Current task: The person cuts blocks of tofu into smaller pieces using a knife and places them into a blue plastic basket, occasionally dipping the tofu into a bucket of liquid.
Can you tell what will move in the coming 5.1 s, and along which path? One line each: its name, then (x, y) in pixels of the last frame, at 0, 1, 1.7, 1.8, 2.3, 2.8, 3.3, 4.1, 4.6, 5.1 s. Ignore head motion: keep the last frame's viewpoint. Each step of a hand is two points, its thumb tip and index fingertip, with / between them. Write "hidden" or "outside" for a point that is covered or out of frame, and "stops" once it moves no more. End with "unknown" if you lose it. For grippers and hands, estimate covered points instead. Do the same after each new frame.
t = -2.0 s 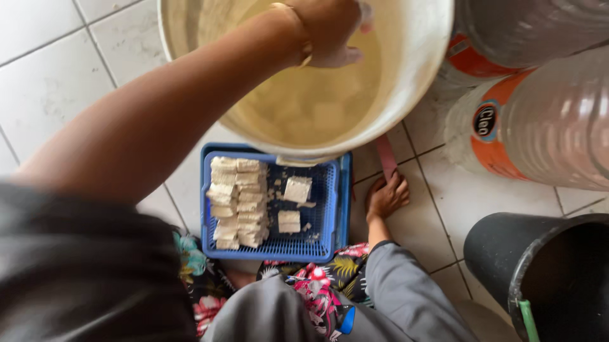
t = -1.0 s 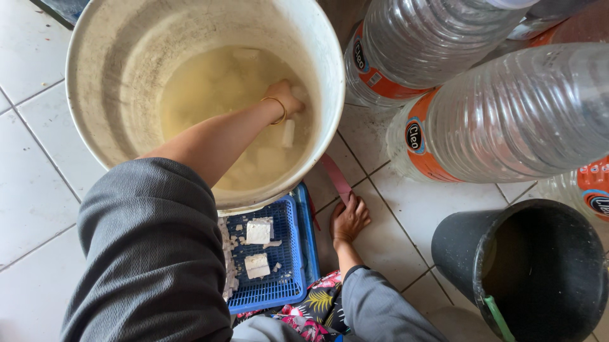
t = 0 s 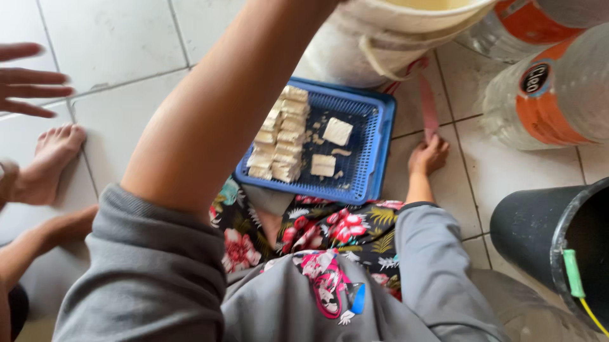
pink knife: (430, 116) (262, 157) (267, 157) (266, 157) (264, 154) (270, 150) (261, 152) (261, 152) (262, 148) (253, 149)
white tofu block: (365, 26) (262, 127) (260, 124) (260, 124) (261, 120) (256, 117) stops
left hand: (390, 3)/outside (263, 125)/(264, 110) (262, 122)/(263, 107) (263, 123)/(263, 107) (262, 120)/(263, 105) (260, 116)/(260, 103) (253, 115)/(256, 101) stops
right hand: (426, 136)/(436, 129) (276, 200)/(270, 173) (282, 204)/(276, 177) (283, 203)/(277, 177) (282, 200)/(275, 174) (284, 188)/(280, 163) (277, 194)/(272, 169) (274, 194)/(267, 166) (276, 188)/(273, 161) (270, 192)/(264, 166)

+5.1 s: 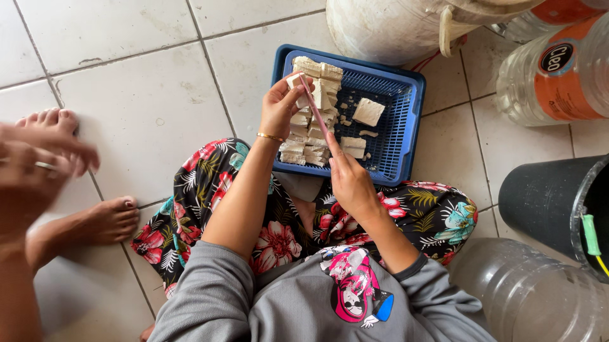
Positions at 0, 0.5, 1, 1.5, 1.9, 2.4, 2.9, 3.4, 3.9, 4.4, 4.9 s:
pink knife: (318, 114) (326, 115) (314, 115) (314, 116) (304, 140) (330, 124) (330, 124) (324, 124) (322, 124) (322, 125) (391, 118)
white tofu block: (299, 89) (292, 89) (295, 86) (299, 88) (287, 97) (303, 101) (314, 100) (308, 96) (307, 95) (310, 98) hidden
left hand: (300, 86)/(302, 73) (289, 84)/(291, 71) (295, 83)/(297, 68) (296, 85)/(300, 68) (271, 71)/(290, 88) (302, 97)/(304, 81) (304, 103)/(315, 80) (306, 94)/(310, 78) (307, 94)/(310, 75) (307, 96)/(313, 77) (304, 114)/(310, 95)
right hand: (330, 160)/(331, 130) (338, 154)/(341, 126) (328, 159)/(329, 129) (327, 161)/(327, 130) (317, 173)/(316, 146) (341, 171)/(345, 140) (340, 169)/(343, 139) (335, 176)/(339, 144) (335, 176)/(338, 145) (335, 175)/(336, 145) (384, 166)/(400, 142)

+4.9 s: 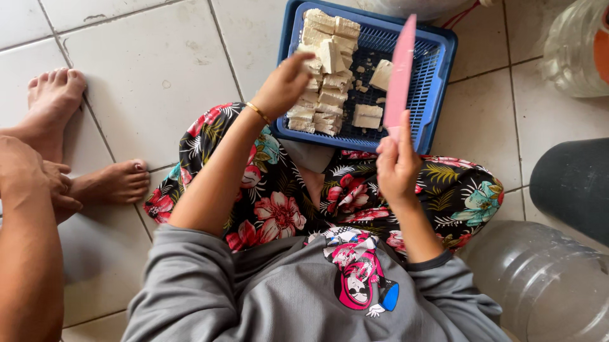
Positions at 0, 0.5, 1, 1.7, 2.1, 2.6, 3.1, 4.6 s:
pink knife: (399, 84) (410, 94) (405, 94) (400, 95) (396, 95) (368, 70) (339, 91) (327, 110)
narrow tofu slice: hidden hidden hidden hidden (306, 38) (323, 70) (312, 67) (305, 62)
left hand: (305, 79)/(312, 58) (300, 115)/(312, 102) (332, 64)/(353, 45) (321, 60)/(320, 62) (313, 58)/(313, 52) (307, 54)/(324, 57) (294, 49)/(310, 51) (309, 67)/(316, 35)
right hand: (388, 139)/(407, 112) (400, 140)/(416, 117) (397, 139)/(414, 115) (393, 139)/(409, 115) (390, 139)/(406, 115) (368, 130)/(369, 104) (347, 141)/(351, 110) (341, 149)/(341, 116)

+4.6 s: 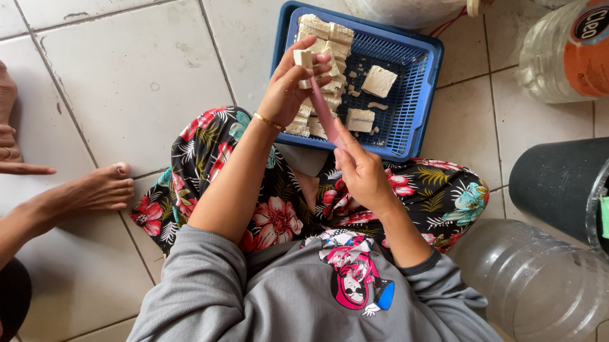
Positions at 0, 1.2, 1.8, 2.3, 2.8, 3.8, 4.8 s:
pink knife: (324, 114) (394, 109) (402, 108) (357, 116) (331, 104) (443, 80) (443, 86)
narrow tofu slice: hidden hidden hidden (324, 70) (319, 62) (309, 61) hidden
left hand: (307, 72)/(314, 41) (326, 95)/(338, 80) (336, 82)/(337, 80) (320, 64)/(327, 57) (317, 66)/(321, 49) (297, 87)/(318, 68) (365, 130)/(365, 114)
right hand: (337, 152)/(338, 121) (389, 148)/(401, 125) (392, 148)/(407, 125) (362, 159)/(371, 133) (341, 155)/(345, 122) (423, 123)/(443, 101) (424, 123)/(430, 108)

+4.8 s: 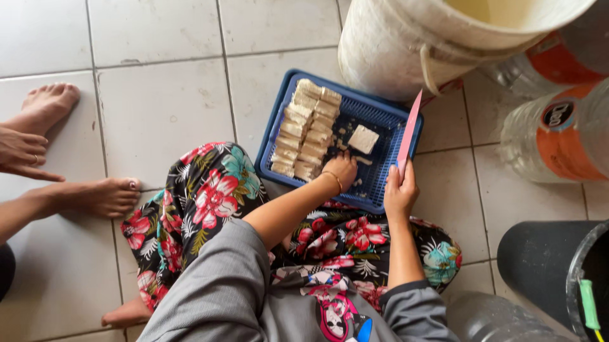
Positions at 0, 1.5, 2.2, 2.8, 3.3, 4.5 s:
pink knife: (409, 137) (359, 141) (371, 149) (376, 141) (366, 143) hidden
white tofu block: hidden (303, 129) (309, 134) (307, 141) (302, 136) (307, 136)
left hand: (349, 174)/(350, 161) (309, 129)/(311, 117) (313, 137)/(313, 117) (309, 150)/(310, 124) (306, 137)/(310, 125) (304, 141)/(307, 114)
right hand: (393, 167)/(399, 155) (356, 173)/(365, 159) (359, 173)/(365, 162) (358, 175)/(373, 160) (353, 175)/(365, 161) unknown

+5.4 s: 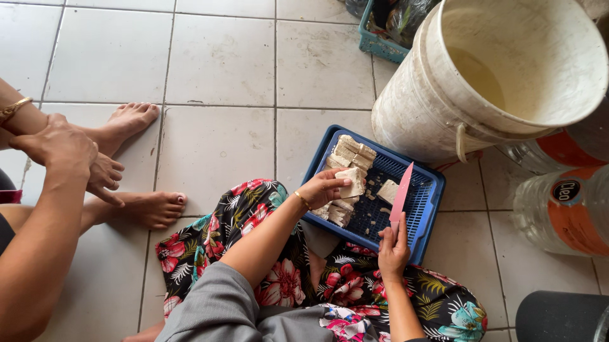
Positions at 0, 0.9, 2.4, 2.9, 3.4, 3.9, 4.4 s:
white tofu block: (350, 182) (354, 187) (371, 218) (372, 215) stops
left hand: (346, 181)/(353, 172) (353, 185)/(359, 178) (372, 216)/(380, 208) (374, 215)/(381, 205) stops
right hand: (387, 229)/(403, 212) (385, 225)/(392, 212) (387, 221)/(376, 220) (389, 218)/(376, 214) (387, 218)/(376, 211) stops

